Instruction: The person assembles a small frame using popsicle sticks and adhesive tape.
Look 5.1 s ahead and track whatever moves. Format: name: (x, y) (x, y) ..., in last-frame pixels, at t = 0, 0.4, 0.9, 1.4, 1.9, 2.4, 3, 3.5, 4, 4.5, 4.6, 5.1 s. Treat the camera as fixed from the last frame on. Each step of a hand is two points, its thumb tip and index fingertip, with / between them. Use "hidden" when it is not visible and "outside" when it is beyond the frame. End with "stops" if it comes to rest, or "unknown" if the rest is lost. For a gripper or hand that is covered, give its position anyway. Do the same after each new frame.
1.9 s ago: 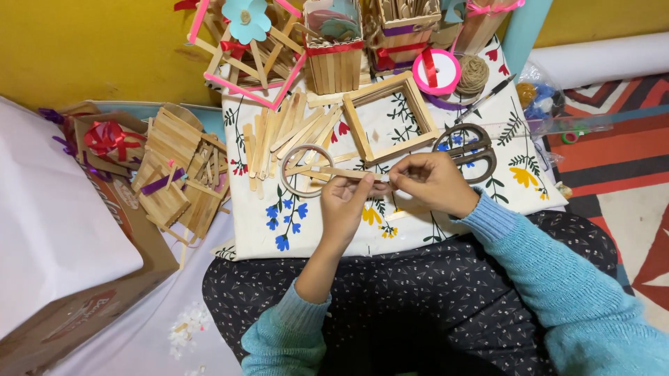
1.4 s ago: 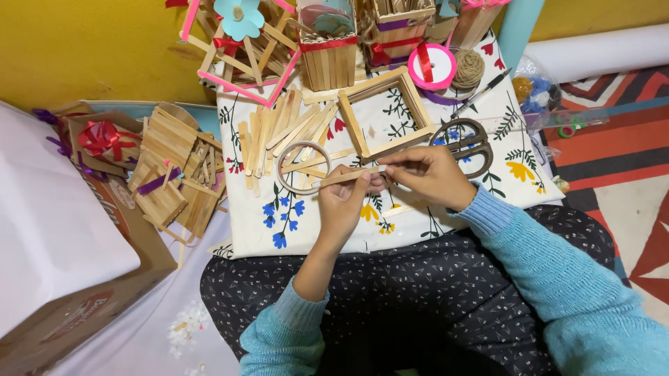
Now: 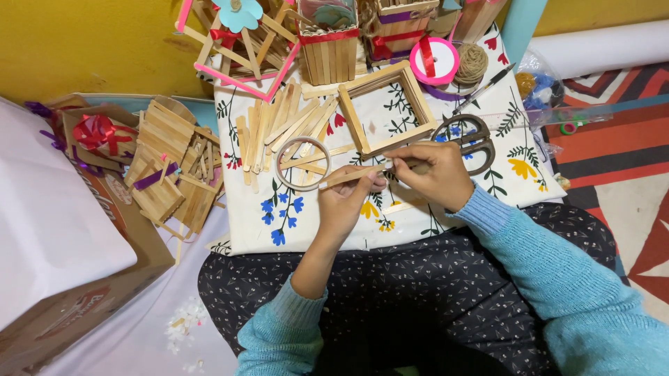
wooden popsicle stick: (353, 175) (350, 176) (344, 170) (391, 170) (377, 204) (376, 209) (377, 210) (381, 210) (383, 207) stops
left hand: (373, 171)/(374, 177) (369, 170)/(372, 174) (357, 169)/(359, 174) (387, 204)/(393, 194) (386, 184)/(382, 171) (387, 188)/(385, 176) (387, 188)/(386, 177) (383, 184)/(379, 174) (386, 185)/(380, 174) (389, 188)/(380, 173) (391, 188)/(381, 171) (385, 183)/(368, 172)
right hand: (396, 162)/(389, 156) (386, 166)/(387, 162) (400, 153)/(400, 153) (404, 155)/(396, 147) (392, 174)/(386, 160) (394, 179)/(391, 167) (394, 179)/(392, 168) (383, 173)/(385, 168) (395, 158)/(395, 159) (387, 171)/(389, 170) (387, 170)/(390, 168) (390, 167)/(393, 164)

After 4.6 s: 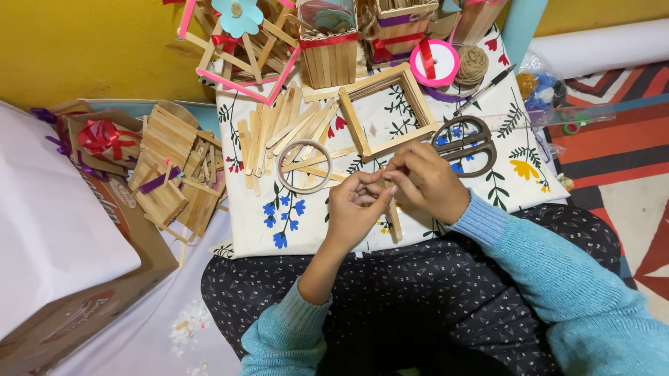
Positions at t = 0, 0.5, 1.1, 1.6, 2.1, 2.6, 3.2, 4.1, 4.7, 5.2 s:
left hand: (393, 190)/(383, 173) (386, 186)/(370, 175) (392, 189)/(372, 178) (393, 189)/(384, 171) (389, 188)/(379, 170) (390, 188)/(381, 169) (393, 192)/(384, 172) (393, 191)/(387, 173) (399, 194)/(393, 177) (396, 193)/(392, 185)
right hand: (389, 172)/(391, 171) (391, 169)/(395, 166) (388, 169)/(390, 170) (391, 175)/(388, 167) (392, 175)/(392, 171) (393, 171)/(393, 173) (396, 170)/(397, 168) (394, 171)/(398, 169) (403, 178)/(399, 176) (404, 186)/(397, 178)

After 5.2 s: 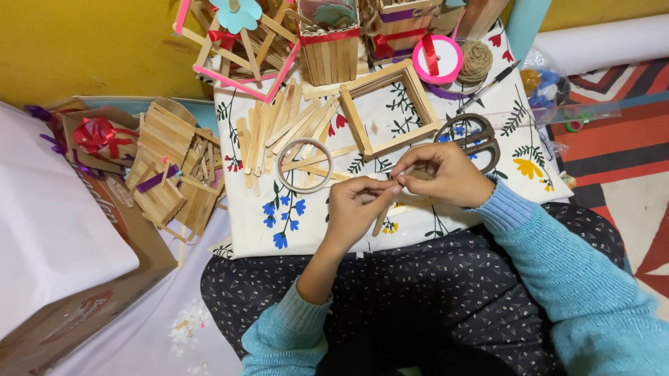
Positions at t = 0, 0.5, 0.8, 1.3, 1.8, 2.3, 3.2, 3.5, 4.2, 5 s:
wooden popsicle stick: (385, 207) (384, 210) (384, 210) (381, 207) (383, 207) (384, 208) (384, 208) (384, 203) (397, 187) (432, 118)
square popsicle stick frame: (390, 108) (390, 108) (390, 108) (390, 108) (390, 108) (390, 108) (390, 108) (390, 108) (390, 108) (375, 156)
left hand: (395, 190)/(392, 182) (396, 193)/(390, 189) (395, 192)/(390, 189) (389, 184)/(384, 183) (391, 186)/(386, 183) (392, 186)/(388, 182) (392, 185)/(387, 181) (393, 185)/(388, 182) (391, 180)/(387, 172) (331, 164)/(347, 140)
right hand: (404, 183)/(396, 175) (405, 182)/(394, 174) (401, 183)/(392, 175) (396, 178)/(399, 171) (395, 172)/(396, 170) (396, 172)/(398, 170) (395, 171)/(398, 171) (411, 151)/(412, 153) (404, 190)/(397, 188) (444, 122)/(434, 117)

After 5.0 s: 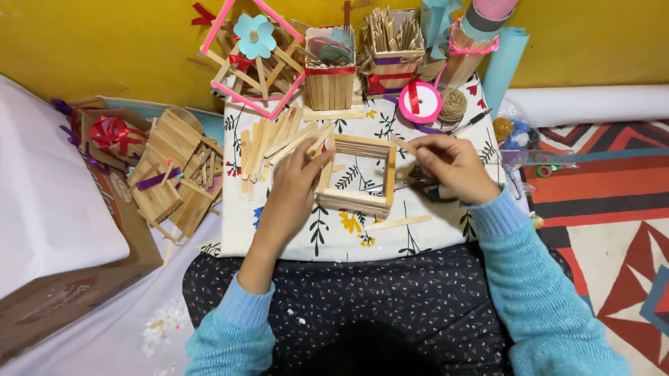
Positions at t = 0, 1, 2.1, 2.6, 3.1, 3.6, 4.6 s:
wooden popsicle stick: (410, 147) (348, 205) (361, 210) stops
left hand: (318, 175)/(334, 156) (333, 210)/(325, 203) stops
right hand: (420, 151)/(412, 146) (350, 208)/(349, 200) (397, 219)/(398, 212) (396, 217)/(401, 210) (395, 217)/(404, 210) (396, 218)/(406, 213) (397, 214)/(393, 207)

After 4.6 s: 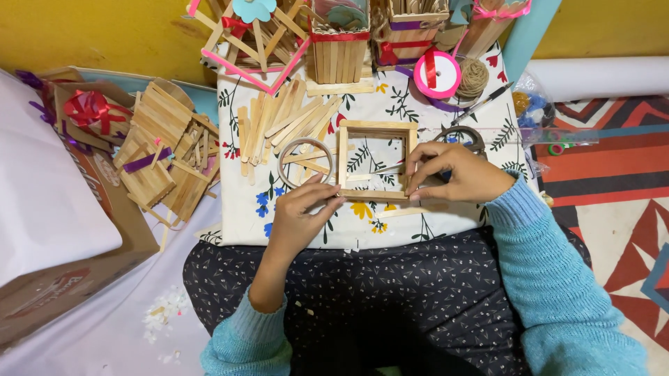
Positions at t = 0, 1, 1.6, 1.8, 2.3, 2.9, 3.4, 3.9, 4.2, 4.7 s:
square popsicle stick frame: (376, 161) (376, 163) (373, 152) (386, 177) (376, 163) (370, 186) (387, 145) (379, 137) (376, 142) (382, 144)
left hand: (342, 200)/(338, 188) (346, 203)/(350, 187) (352, 185)/(340, 152) (343, 191)/(343, 166) (361, 213)/(342, 174) (343, 194)/(349, 191) (378, 231)/(379, 187) (343, 180)/(309, 149) (341, 183)/(319, 158) (339, 181)/(334, 171)
right hand: (412, 200)/(407, 192) (404, 176)/(428, 182) (408, 171)/(422, 112) (410, 174)/(408, 142) (412, 165)/(414, 114) (392, 168)/(386, 151) (407, 151)/(396, 143) (416, 145)/(405, 126) (409, 154)/(407, 117) (402, 196)/(430, 94)

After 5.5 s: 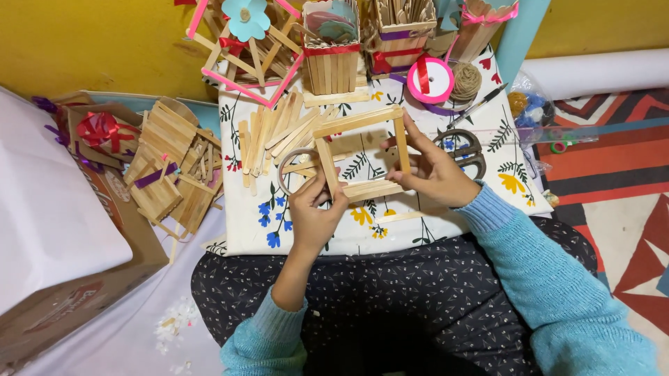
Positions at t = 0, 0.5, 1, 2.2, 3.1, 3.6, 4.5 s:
square popsicle stick frame: (362, 155) (358, 169) (389, 120) (369, 133) (373, 164) stops
wooden popsicle stick: (408, 215) (408, 215) (408, 215) (406, 155) (369, 182) (361, 192) (369, 198)
left hand: (340, 191)/(328, 162) (336, 180)/(335, 178) (305, 176)/(307, 165) (351, 190)/(339, 163) (353, 198)/(339, 177) (346, 202)/(337, 181) (342, 197)/(335, 189)
right hand: (397, 175)/(403, 110) (391, 179)/(405, 126) (424, 110)/(421, 96) (401, 162)/(394, 137) (386, 185)/(379, 175) (371, 192)/(371, 191) (405, 212)/(400, 198)

